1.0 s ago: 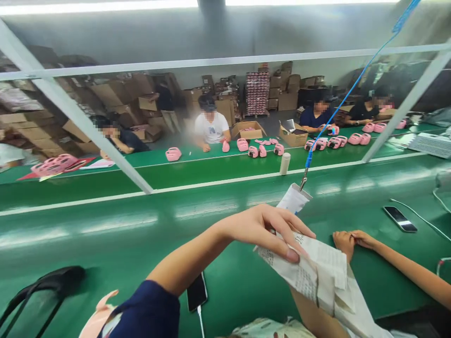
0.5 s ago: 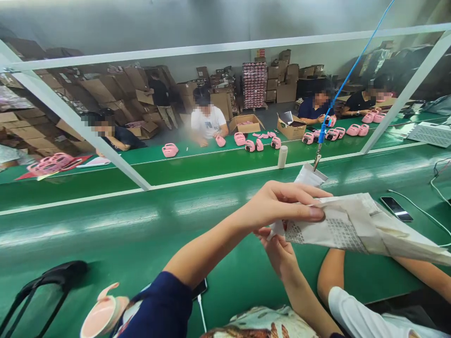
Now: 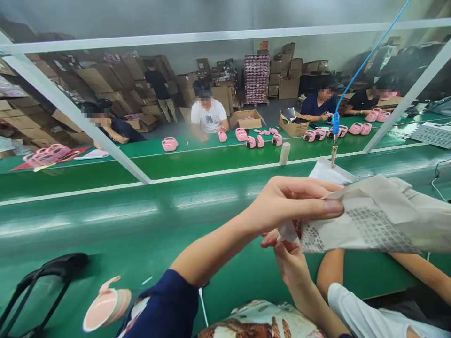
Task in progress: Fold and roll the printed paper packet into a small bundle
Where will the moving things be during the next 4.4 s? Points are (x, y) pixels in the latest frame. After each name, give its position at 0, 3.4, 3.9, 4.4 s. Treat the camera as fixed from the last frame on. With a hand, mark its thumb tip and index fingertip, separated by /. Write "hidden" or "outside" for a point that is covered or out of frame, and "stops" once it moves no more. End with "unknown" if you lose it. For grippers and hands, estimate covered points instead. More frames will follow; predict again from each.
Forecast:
folded printed paper packet: (366, 218) (345, 221) (369, 236) (378, 275)
white glue tube: (326, 177) (323, 176) (323, 176) (342, 196)
left hand: (347, 214)/(348, 213) (332, 209)/(333, 212) (334, 229)/(339, 229) (324, 253)/(340, 255)

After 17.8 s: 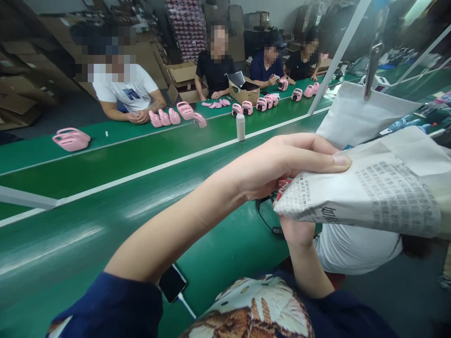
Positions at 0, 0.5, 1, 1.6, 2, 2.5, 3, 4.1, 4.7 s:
folded printed paper packet: (370, 186) (348, 173) (225, 200) (198, 234) (187, 308) outside outside outside outside
white glue tube: (356, 117) (319, 129) (295, 139) (280, 145) stops
left hand: (345, 164)/(344, 165) (323, 155)/(309, 156) (197, 208)/(197, 205) (181, 246)/(184, 243) (179, 325)/(185, 319) outside outside outside outside
right hand: (305, 197)/(296, 181) (280, 188)/(274, 191) unknown

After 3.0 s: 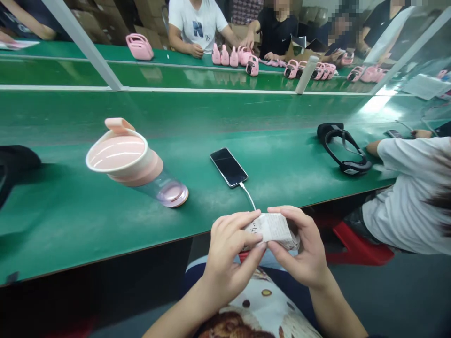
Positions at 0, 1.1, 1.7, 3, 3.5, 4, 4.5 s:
folded printed paper packet: (270, 231) (266, 220) (272, 234) (268, 186) stops
left hand: (259, 243)/(260, 242) (257, 232)/(256, 215) (253, 242)/(254, 219) (260, 192)/(262, 174) stops
right hand: (272, 243)/(281, 213) (270, 231)/(276, 209) (259, 248)/(258, 209) (261, 192)/(256, 179) stops

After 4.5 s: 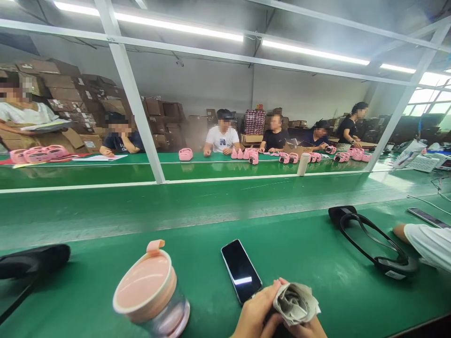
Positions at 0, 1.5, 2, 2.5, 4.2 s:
left hand: (282, 320)/(282, 284) (283, 319)/(285, 290) (286, 329)/(283, 287) (284, 323)/(282, 286) (284, 325)/(283, 288)

